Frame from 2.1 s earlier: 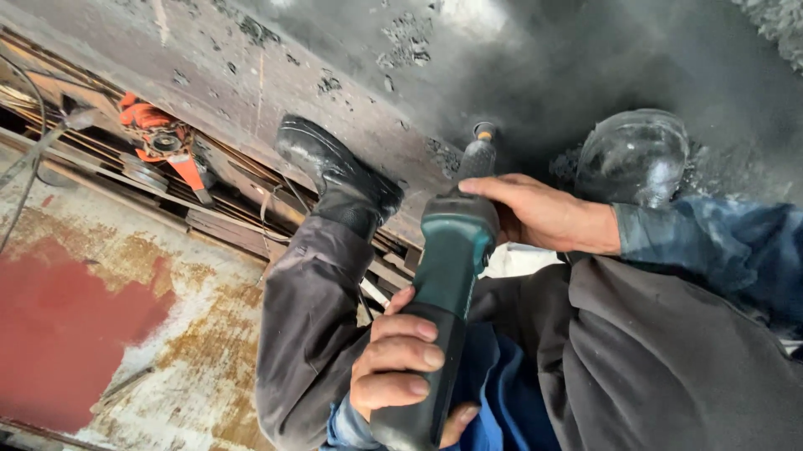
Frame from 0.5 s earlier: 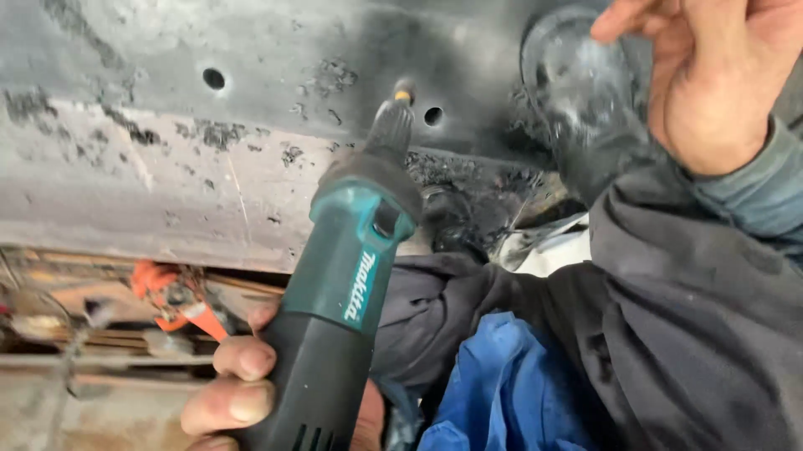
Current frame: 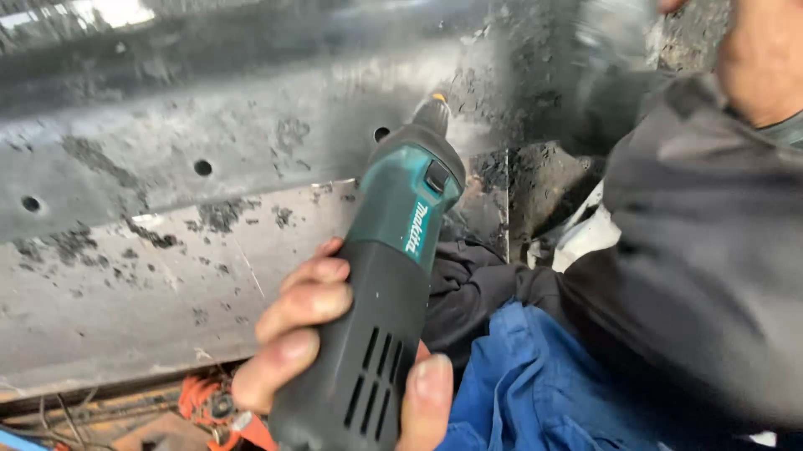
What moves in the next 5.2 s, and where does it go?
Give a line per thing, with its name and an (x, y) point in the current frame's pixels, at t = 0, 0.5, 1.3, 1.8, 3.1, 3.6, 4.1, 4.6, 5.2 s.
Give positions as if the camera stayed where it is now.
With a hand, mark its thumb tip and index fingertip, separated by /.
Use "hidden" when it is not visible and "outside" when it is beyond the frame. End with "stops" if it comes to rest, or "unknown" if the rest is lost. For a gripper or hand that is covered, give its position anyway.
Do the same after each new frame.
teal and black Makita die grinder: (389, 244) (515, 241) (744, 118) (676, 130) (656, 122) (656, 123) (656, 120) (654, 125) (666, 133)
left hand: (424, 354)/(290, 357) (528, 331)/(411, 317) (781, 240)/(745, 195) (683, 201)/(667, 199) (650, 185)/(647, 190) (650, 179)/(651, 185) (662, 175)/(659, 178) (648, 173)/(638, 191) unknown

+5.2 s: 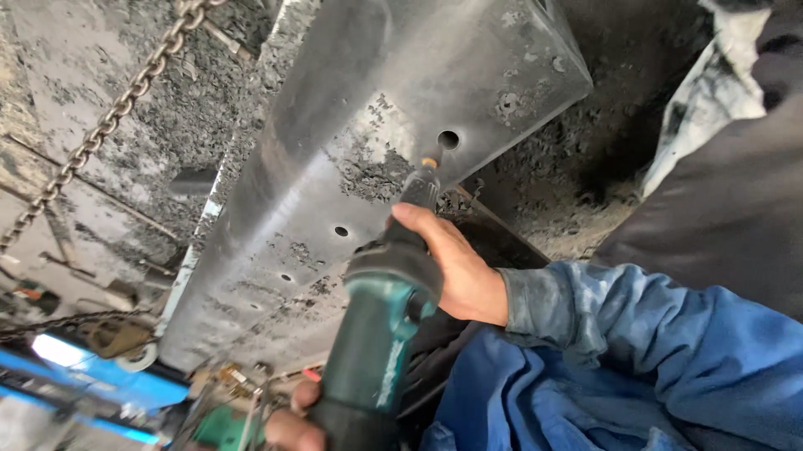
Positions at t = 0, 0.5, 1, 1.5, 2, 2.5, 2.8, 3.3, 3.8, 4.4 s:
teal and black Makita die grinder: (379, 338) (287, 378) (392, 316) (385, 318) (376, 338) (354, 361) stops
right hand: (408, 207)/(389, 234) (286, 338)/(274, 293) (333, 296)/(351, 296) (344, 308)/(347, 302) (371, 289)/(363, 270) (418, 245)/(413, 229) (422, 243)/(419, 230) (425, 256)/(424, 244) (454, 246)/(444, 225) (450, 237)/(424, 221)

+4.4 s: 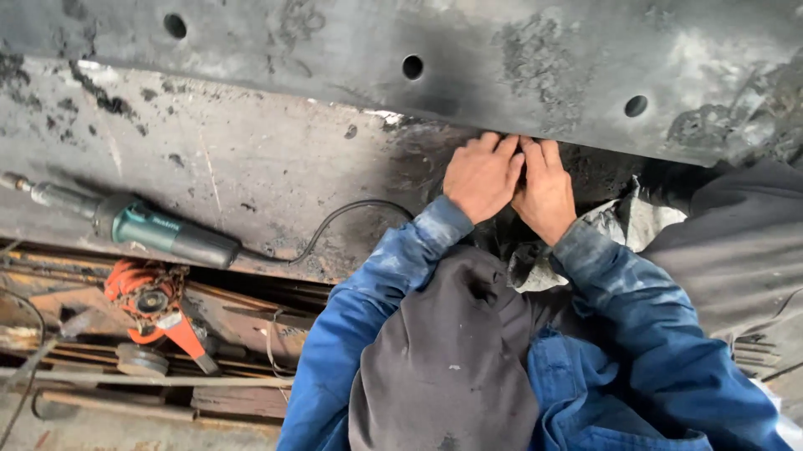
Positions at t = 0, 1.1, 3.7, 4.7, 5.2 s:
left hand: (521, 157)/(515, 136) (562, 81)/(574, 19) unknown
right hand: (514, 169)/(522, 133) (789, 263)/(782, 273) unknown

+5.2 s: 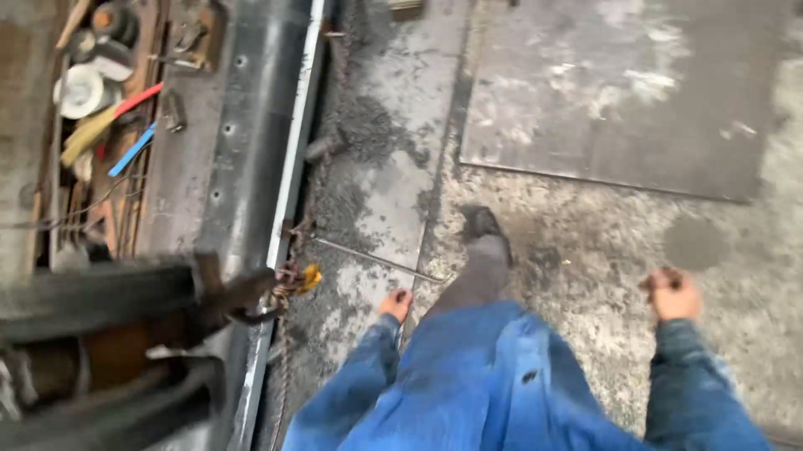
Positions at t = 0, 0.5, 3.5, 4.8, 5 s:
plastic-wrapped crane remote control: (173, 110) (173, 110) (199, 102) outside outside
left hand: (412, 290)/(405, 287) (389, 131)/(370, 130) (228, 136)/(215, 150) outside outside
right hand: (655, 271)/(655, 275) (574, 129)/(597, 108) (227, 80)/(221, 101) outside outside

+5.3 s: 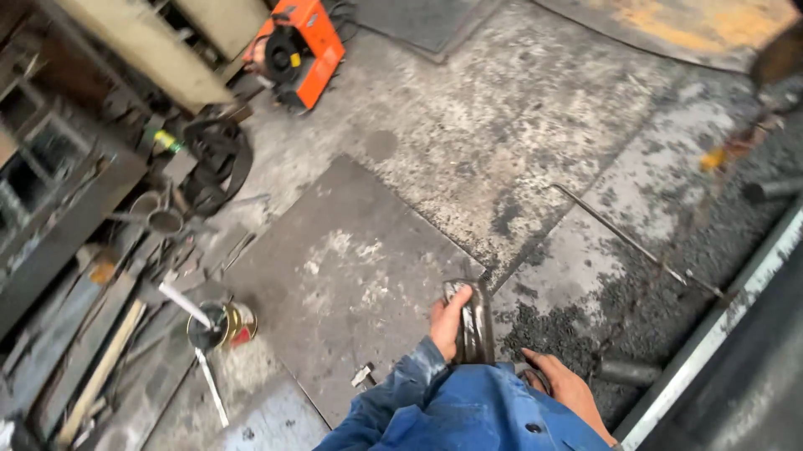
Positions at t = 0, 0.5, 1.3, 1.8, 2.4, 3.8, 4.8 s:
plastic-wrapped crane remote control: (470, 326) (476, 321) (468, 329) (480, 331) (470, 326) (470, 344) outside
left hand: (464, 290)/(472, 294) (472, 291)/(478, 295) (474, 303)/(479, 305) (488, 302)/(494, 307) (480, 298)/(486, 304) (485, 320)/(490, 328) (569, 444)/(556, 446)
right hand: (526, 379)/(524, 353) (529, 357)/(529, 338) (514, 383)/(518, 360) (509, 390)/(517, 369) (506, 381)/(514, 361) (492, 409)/(505, 388) outside

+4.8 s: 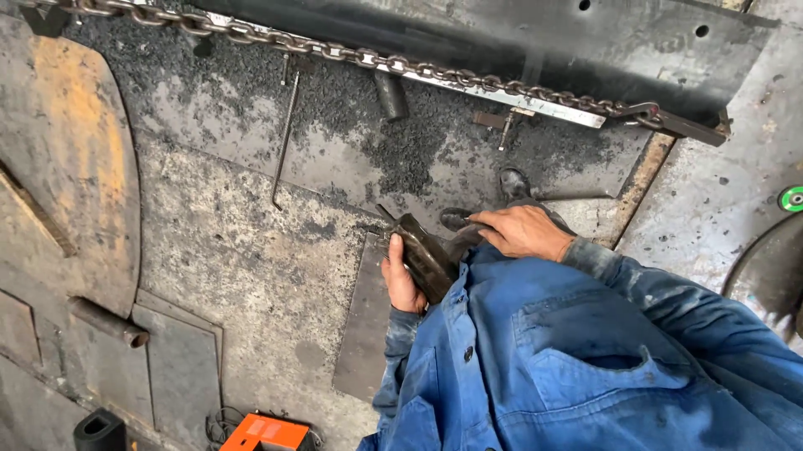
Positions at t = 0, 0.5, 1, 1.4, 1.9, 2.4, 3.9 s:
plastic-wrapped crane remote control: (424, 258) (440, 249) (431, 259) (402, 256) (405, 224) (437, 237) (441, 240)
left hand: (393, 238)/(408, 235) (408, 232)/(423, 227) (400, 243)/(409, 235) (362, 242)/(373, 231) (379, 215)/(377, 197) (412, 220)/(414, 210) (412, 225)/(418, 214)
right hand: (483, 235)/(472, 218) (509, 219)/(496, 200) (497, 227)/(487, 210) (462, 241)/(453, 216) (425, 233)/(432, 221) (452, 242)/(460, 235) (453, 247)/(460, 241)

